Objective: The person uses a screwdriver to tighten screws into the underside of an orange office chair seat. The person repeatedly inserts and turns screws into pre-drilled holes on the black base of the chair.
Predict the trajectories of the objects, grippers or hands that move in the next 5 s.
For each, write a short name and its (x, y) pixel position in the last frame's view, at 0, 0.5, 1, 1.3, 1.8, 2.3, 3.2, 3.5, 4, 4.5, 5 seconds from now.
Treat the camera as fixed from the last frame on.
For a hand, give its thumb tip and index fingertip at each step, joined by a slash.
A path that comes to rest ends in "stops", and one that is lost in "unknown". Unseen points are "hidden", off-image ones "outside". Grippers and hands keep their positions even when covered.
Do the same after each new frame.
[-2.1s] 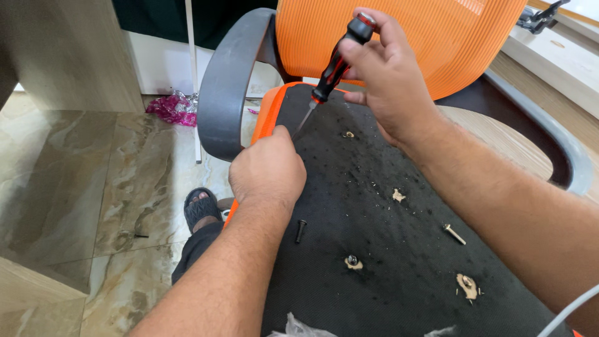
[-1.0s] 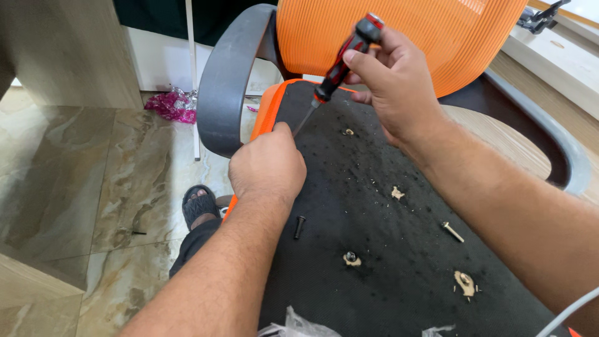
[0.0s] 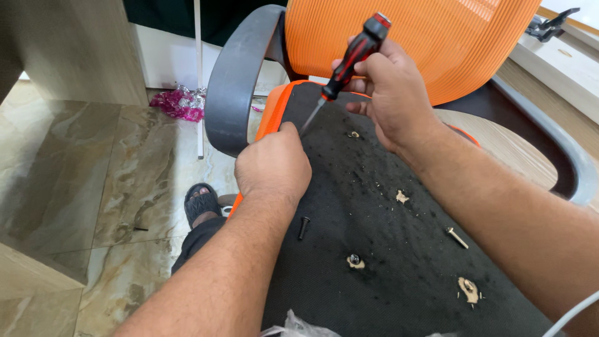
right hand: (363, 64)/(354, 50) (366, 61)/(356, 41) (359, 52)/(358, 52) (371, 55)/(369, 35) (381, 42)/(372, 43) (361, 44)/(366, 35) (353, 44)/(352, 40) (357, 42)/(354, 39) (363, 47)/(372, 23) (373, 39)/(374, 37) (383, 45)/(365, 38)

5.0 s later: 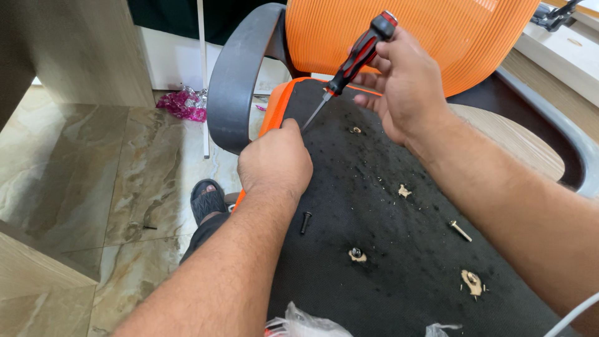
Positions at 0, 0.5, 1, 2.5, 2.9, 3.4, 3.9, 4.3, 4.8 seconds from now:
red and black screwdriver: (349, 68) (356, 75) (351, 72) (354, 70) (355, 70) (359, 76) stops
right hand: (383, 40)/(365, 34) (373, 47)/(377, 39) (370, 43)/(364, 42) (376, 52)/(375, 42) (376, 53)/(380, 33) (383, 49)/(390, 44) (377, 47)/(386, 35) (380, 49)/(384, 44) (379, 47)/(379, 44)

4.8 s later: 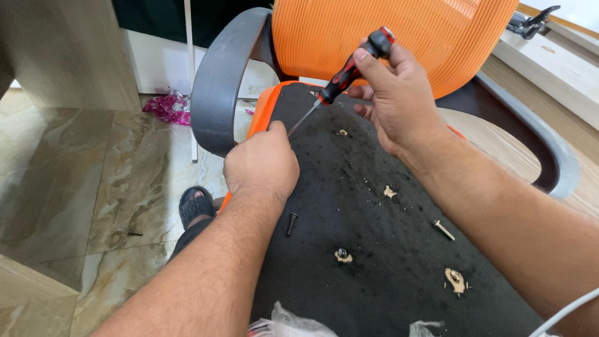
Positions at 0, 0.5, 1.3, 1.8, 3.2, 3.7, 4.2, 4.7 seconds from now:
left hand: (278, 151)/(274, 144) (277, 150)/(275, 143) (276, 152)/(277, 146) (276, 150)/(280, 145) (277, 147)/(273, 133) (273, 147)/(268, 134) (273, 164)/(263, 144) (279, 161)/(272, 151)
right hand: (362, 53)/(362, 50) (362, 52)/(367, 50) (362, 52)/(354, 41) (361, 57)/(353, 28) (364, 50)/(359, 57) (357, 52)/(356, 61) stops

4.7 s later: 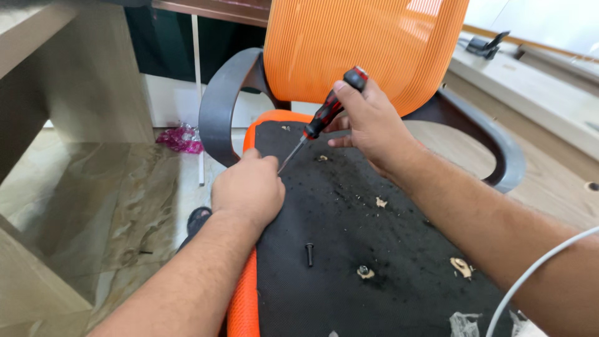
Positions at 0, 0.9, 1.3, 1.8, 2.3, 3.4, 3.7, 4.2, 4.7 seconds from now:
red and black screwdriver: (326, 112) (319, 103) (317, 105) (317, 104) (314, 105) (323, 106) (322, 110) (331, 113) (330, 113)
left hand: (277, 182)/(269, 174) (277, 185)/(271, 173) (272, 183)/(276, 172) (276, 181)/(276, 174) (273, 180)/(279, 173) (279, 173)/(281, 174) (281, 178)/(274, 178) (278, 185)/(282, 173) (283, 188)/(280, 176)
right hand: (339, 84)/(337, 91) (341, 77)/(346, 55) (339, 74)/(338, 60) (337, 72)/(335, 83) (340, 71)/(324, 72) (309, 106)/(313, 112) (301, 118)/(306, 129) (319, 114)/(325, 106) (330, 116)/(345, 80)

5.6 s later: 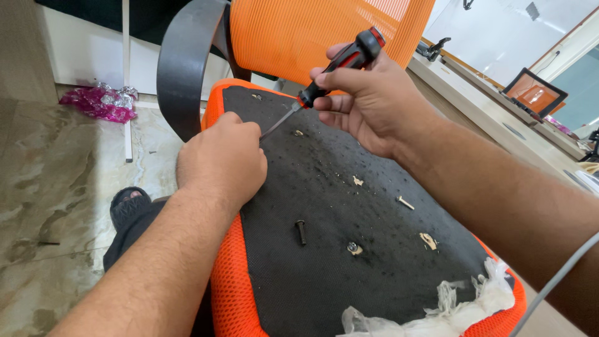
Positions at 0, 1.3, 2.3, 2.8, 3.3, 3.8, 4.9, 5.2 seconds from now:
right hand: (324, 73)/(338, 54) (329, 55)/(331, 63) (327, 65)/(339, 48) (336, 65)/(334, 46) (341, 60)/(343, 54) (350, 53)/(339, 60) (351, 44)/(347, 42) (359, 46)/(348, 37)

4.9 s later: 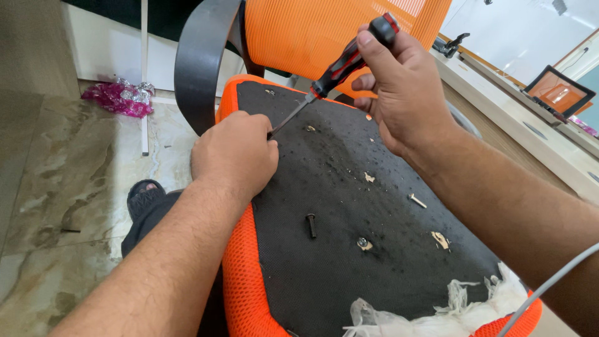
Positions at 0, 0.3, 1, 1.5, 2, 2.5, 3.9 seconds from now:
right hand: (368, 38)/(363, 35) (376, 40)/(365, 30) (359, 67)/(351, 47) (347, 74)/(345, 60) (346, 60)/(347, 48) (343, 61)/(344, 39) (351, 58)/(351, 46)

